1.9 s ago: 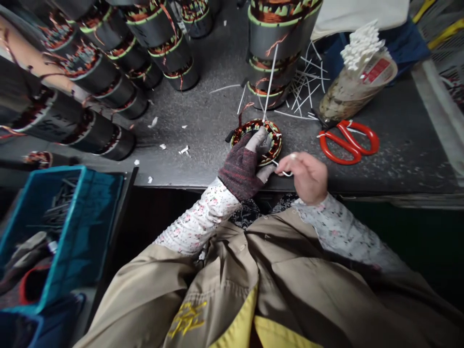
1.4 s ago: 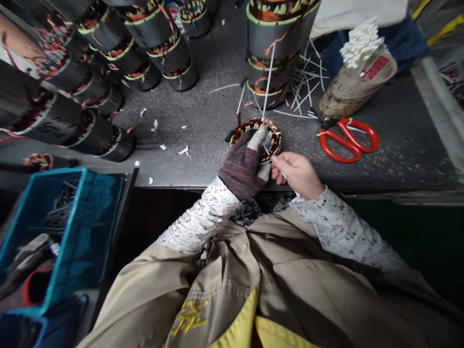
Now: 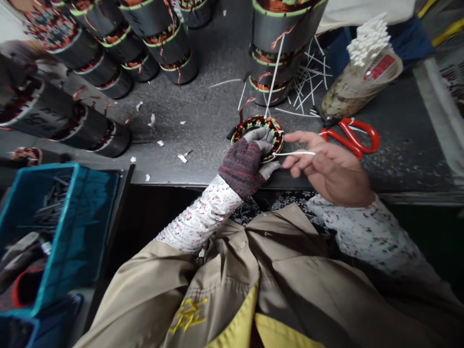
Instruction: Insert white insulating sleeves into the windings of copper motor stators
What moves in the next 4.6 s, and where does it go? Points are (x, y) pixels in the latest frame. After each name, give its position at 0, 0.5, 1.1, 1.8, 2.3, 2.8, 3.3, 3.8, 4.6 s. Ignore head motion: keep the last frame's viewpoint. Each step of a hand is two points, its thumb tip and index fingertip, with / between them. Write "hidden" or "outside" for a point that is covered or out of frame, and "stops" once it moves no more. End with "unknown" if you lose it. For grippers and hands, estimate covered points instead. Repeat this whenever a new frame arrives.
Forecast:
red-handled scissors: (344, 133) (344, 133) (329, 145) (321, 165) (320, 158) (340, 136) (347, 138) stops
copper-wound motor stator: (259, 139) (257, 146) (261, 149) (260, 150) (252, 144) (206, 72) stops
copper-wound motor stator: (286, 21) (286, 21) (286, 21) (286, 21) (286, 21) (271, 76) (262, 110) (264, 148) (267, 146)
white plastic tie strip: (294, 154) (283, 154) (270, 129) (261, 112) hidden hidden hidden hidden hidden
white plastic tie strip: hidden hidden hidden hidden hidden hidden hidden (371, 82) (355, 135)
left hand: (278, 160)/(273, 147) (281, 168)/(273, 164) (271, 178)/(265, 158) (271, 175)/(267, 158) (259, 167)/(257, 146) unknown
right hand: (315, 160)/(298, 176) (285, 123)/(289, 139) (323, 153)/(324, 128) (312, 166)/(306, 150) (310, 159)/(312, 139) (323, 154)/(322, 144) (323, 155)/(321, 147) (359, 90)/(368, 88) (360, 136)/(350, 140)

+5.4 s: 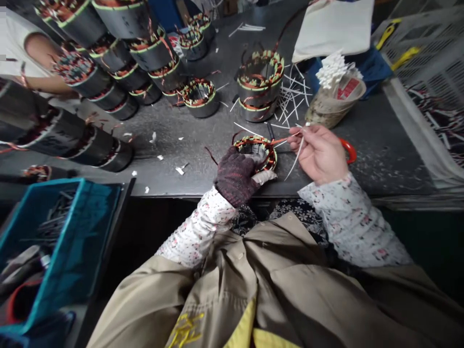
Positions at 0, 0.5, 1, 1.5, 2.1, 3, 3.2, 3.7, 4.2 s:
white plastic tie strip: (297, 155) (327, 164) (279, 182) (276, 173) (273, 170) (283, 170) (281, 167) (267, 152) (271, 139)
left hand: (273, 174)/(262, 163) (268, 180)/(265, 162) (272, 179)/(269, 148) (271, 169)/(271, 162) (271, 169)/(273, 163) (265, 168)/(270, 161) (263, 171)/(262, 166) (273, 175)/(274, 168) (249, 171)/(254, 169)
right hand: (299, 131)/(297, 134) (306, 209)/(302, 211) (291, 186)/(286, 198) (281, 175)/(280, 186) (275, 170)/(278, 178) (281, 168)/(281, 185) (291, 177)/(279, 190) (273, 120)/(264, 144) (255, 177)/(258, 175)

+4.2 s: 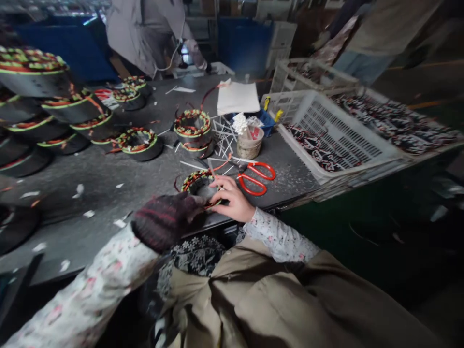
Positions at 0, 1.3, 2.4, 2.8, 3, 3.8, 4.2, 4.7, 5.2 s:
copper-wound motor stator: (202, 190) (195, 190) (193, 191) (194, 191) (192, 190) (205, 191) (207, 190) (199, 190) (198, 190)
white plastic tie strip: (212, 174) (200, 156) (201, 156) (202, 157) (200, 157) (213, 161) hidden hidden hidden
white plastic tie strip: hidden (227, 200) (214, 193) (215, 197) (214, 199) (203, 172) (206, 176) (192, 156) (191, 154)
white plastic tie strip: hidden hidden hidden hidden hidden hidden (250, 142) (251, 144) (227, 214)
left hand: (198, 206)/(204, 202) (212, 203)/(206, 190) (211, 195)/(213, 187) (212, 196)/(212, 188) (211, 200)/(205, 198) (199, 207)/(206, 200) (206, 215)/(205, 209) (217, 207)/(211, 203) (217, 208)/(209, 195)
right hand: (208, 209)/(210, 206) (245, 216)/(241, 222) (213, 193)/(219, 200) (214, 194)/(224, 204) (221, 203)/(228, 211) (221, 206)/(211, 203) (247, 147)/(250, 149) (245, 148)/(250, 149) (247, 229)/(246, 235)

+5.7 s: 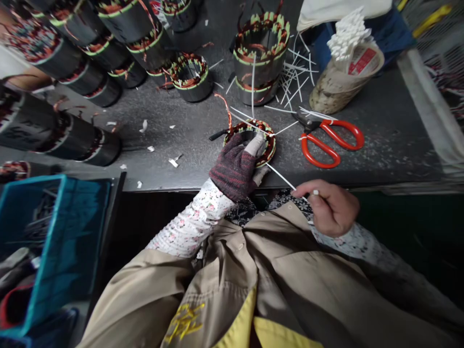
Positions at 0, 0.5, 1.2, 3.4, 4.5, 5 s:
red-handled scissors: (325, 136) (325, 136) (325, 136) (325, 136) (316, 169) (309, 156)
copper-wound motor stator: (251, 144) (250, 146) (244, 146) (247, 147) (249, 151) (244, 152)
white plastic tie strip: (253, 89) (253, 89) (252, 91) hidden (248, 103) hidden
white plastic tie strip: (283, 179) (280, 173) (270, 162) (283, 134) (263, 145) hidden
left hand: (267, 168)/(270, 135) (267, 167)/(263, 130) (263, 160)/(264, 132) (274, 170)/(269, 150) (265, 178)/(260, 157) (267, 176)/(254, 158)
right hand: (310, 196)/(300, 201) (299, 173)/(284, 180) (263, 160)/(276, 161) unknown

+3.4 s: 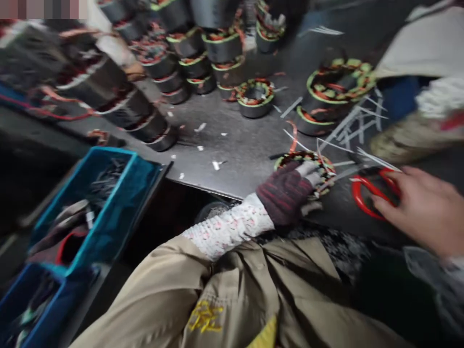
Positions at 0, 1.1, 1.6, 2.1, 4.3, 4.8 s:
red-handled scissors: (373, 184) (372, 219) (363, 201) (367, 192) (380, 192) (380, 192)
copper-wound motor stator: (308, 176) (312, 181) (304, 179) (264, 59) (275, 69) (275, 69)
copper-wound motor stator: (337, 89) (337, 89) (337, 89) (337, 89) (312, 181) (314, 179)
white plastic tie strip: (344, 172) (316, 176) hidden hidden hidden hidden
white plastic tie strip: hidden hidden hidden hidden (327, 190) (352, 206)
left hand: (323, 205)/(320, 182) (309, 209)/(309, 186) (312, 207)/(300, 185) (279, 93)/(261, 85) (312, 202)/(317, 189) (327, 211)/(336, 177)

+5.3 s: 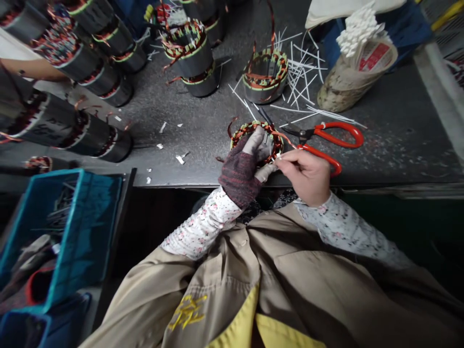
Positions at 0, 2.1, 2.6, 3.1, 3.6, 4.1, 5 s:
copper-wound motor stator: (257, 146) (258, 138) (273, 144) (265, 141) stops
white plastic tie strip: (278, 159) hidden hidden (291, 101) (290, 104) (290, 106) (294, 101)
white plastic tie strip: hidden hidden (363, 52) (377, 70) (293, 173) (296, 171) (280, 160)
left hand: (272, 160)/(270, 126) (244, 153)/(248, 159) (263, 169)/(266, 165) (274, 165)/(272, 160) (278, 165)/(279, 131) (279, 165)/(274, 126) (277, 156)/(283, 150)
right hand: (280, 160)/(277, 168) (253, 170)/(256, 163) (354, 66)/(359, 62) (369, 84)/(365, 79) (309, 193)/(302, 198) (317, 189)/(306, 192) (284, 160)/(283, 171)

